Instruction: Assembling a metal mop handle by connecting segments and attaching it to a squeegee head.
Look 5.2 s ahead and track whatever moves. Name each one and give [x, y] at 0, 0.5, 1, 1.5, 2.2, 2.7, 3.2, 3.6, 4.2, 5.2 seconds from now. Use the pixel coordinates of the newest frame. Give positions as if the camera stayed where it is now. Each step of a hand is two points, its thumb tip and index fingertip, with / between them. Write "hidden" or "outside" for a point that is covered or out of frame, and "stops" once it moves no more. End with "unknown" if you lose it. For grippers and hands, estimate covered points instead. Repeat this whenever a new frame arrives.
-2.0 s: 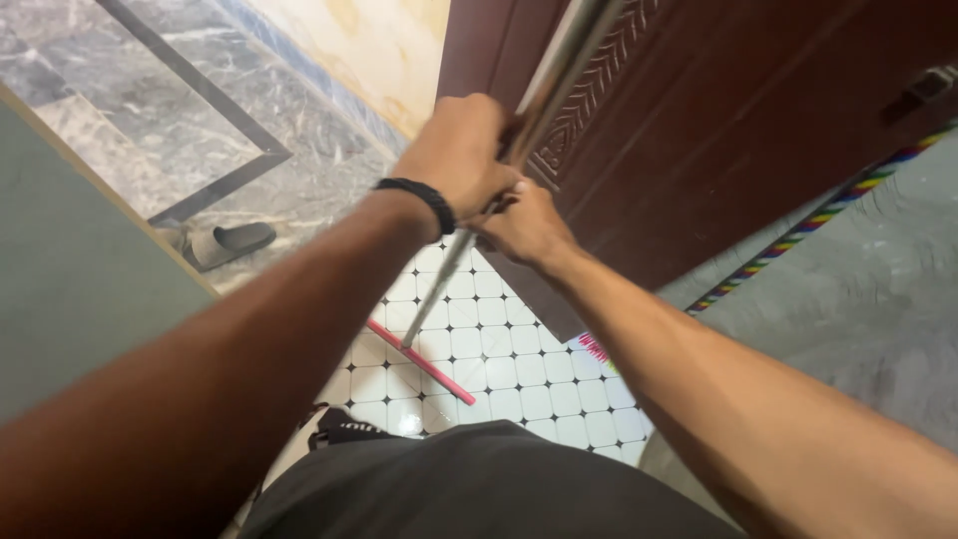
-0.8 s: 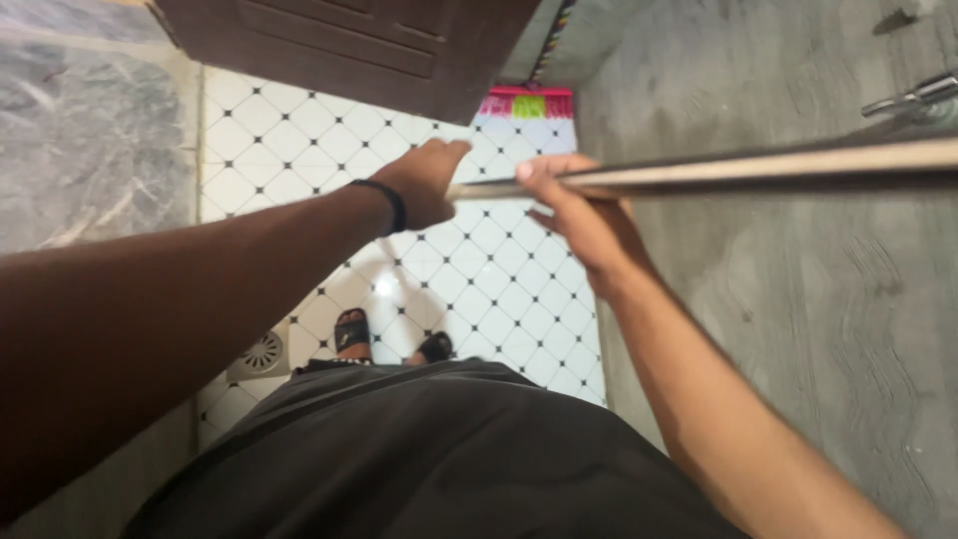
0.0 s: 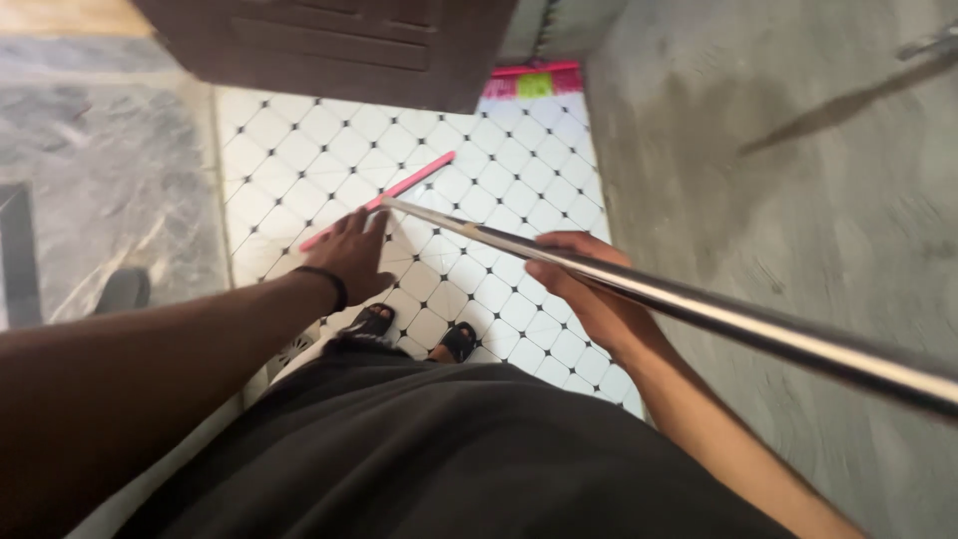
pink floor squeegee with long metal handle: [531, 252] [461, 189] [464, 193] [469, 190] [475, 173] [460, 182] [491, 163] [486, 129] [439, 147] [446, 164]
left hand: [389, 283]/[380, 213] [423, 204]/[426, 198] [424, 176]/[428, 178] [426, 189]/[429, 191] [436, 179]/[439, 187] [416, 176]/[426, 180] [442, 189]/[451, 182] [438, 167]/[442, 162] [394, 143]/[393, 150] [418, 186]/[414, 172]
right hand: [534, 265]/[540, 245] [412, 173]/[419, 170] [414, 166]/[422, 159] [417, 174]/[426, 164] [430, 154]/[436, 151] [408, 165]/[420, 158] [452, 152]/[459, 142] [437, 119]/[443, 113] [369, 124]/[389, 120] [388, 141]/[401, 129]

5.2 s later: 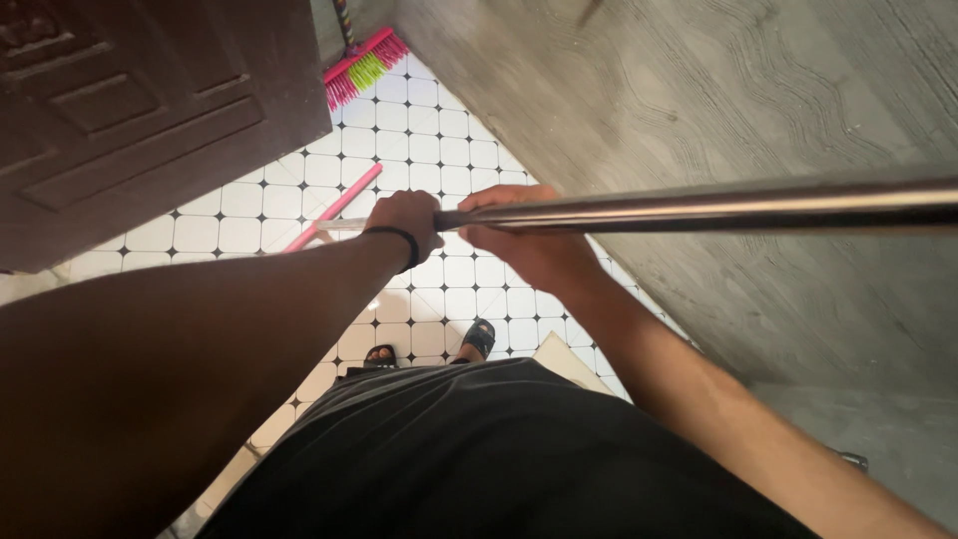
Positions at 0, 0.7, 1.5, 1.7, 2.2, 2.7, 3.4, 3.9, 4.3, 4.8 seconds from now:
pink floor squeegee with long metal handle: [486, 219] [495, 214] [482, 198] [481, 207] [469, 221] [467, 226] [477, 239] [500, 207] [504, 201] [492, 241]
left hand: [442, 244]/[428, 231] [449, 257]/[443, 244] [422, 205]/[432, 207] [417, 214]/[421, 213] [403, 238]/[400, 243] [408, 253]/[405, 257] [424, 270]/[422, 277] [442, 248]/[442, 245] [444, 226]/[447, 223] [465, 249]/[439, 236]
right hand: [458, 233]/[457, 212] [459, 228]/[461, 219] [453, 211]/[455, 196] [449, 219]/[451, 206] [447, 241]/[440, 223] [436, 237]/[438, 235] [440, 242]/[449, 249] [464, 209]/[482, 214] [474, 204]/[486, 210] [469, 252]/[476, 241]

